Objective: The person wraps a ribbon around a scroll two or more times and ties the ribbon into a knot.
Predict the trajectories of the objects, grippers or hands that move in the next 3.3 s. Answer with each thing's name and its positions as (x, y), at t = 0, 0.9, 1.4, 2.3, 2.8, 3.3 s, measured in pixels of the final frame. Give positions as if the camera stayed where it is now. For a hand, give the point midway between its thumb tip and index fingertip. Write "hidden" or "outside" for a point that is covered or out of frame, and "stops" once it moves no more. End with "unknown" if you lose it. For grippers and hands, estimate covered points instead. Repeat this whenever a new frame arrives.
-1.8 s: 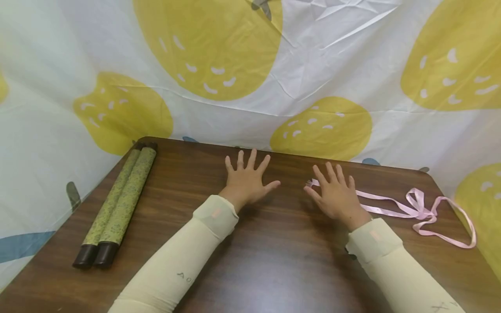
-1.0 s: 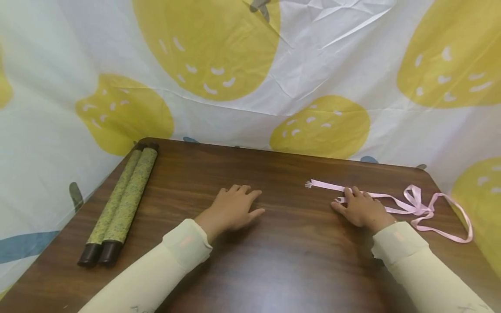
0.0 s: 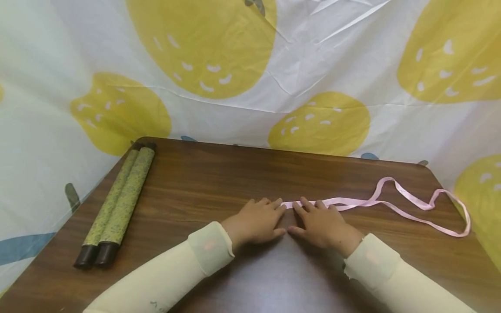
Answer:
pink satin ribbon: (373, 202) (356, 212) (346, 217) (351, 208) (355, 211) (350, 211)
left hand: (280, 214) (252, 229) (239, 231) (228, 229) (220, 226) (213, 225)
right hand: (285, 211) (324, 214) (340, 216) (369, 205) (392, 201) unknown

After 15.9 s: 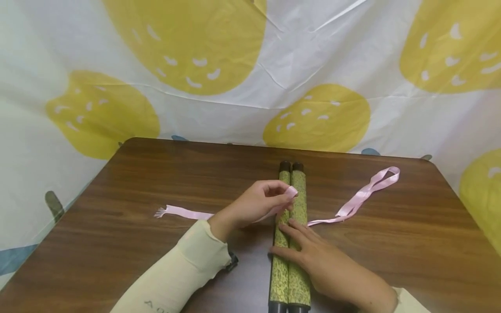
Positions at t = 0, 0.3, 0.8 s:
right hand: (283, 247) (283, 246) (305, 226)

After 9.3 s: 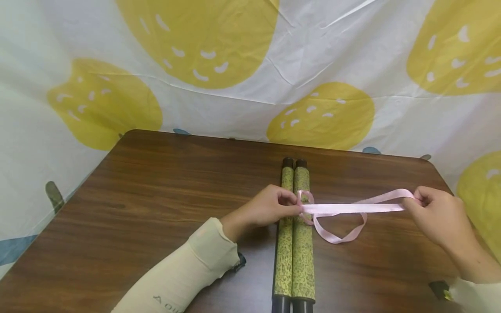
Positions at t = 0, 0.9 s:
pink satin ribbon: (337, 210) (333, 223)
right hand: (398, 202) (375, 225)

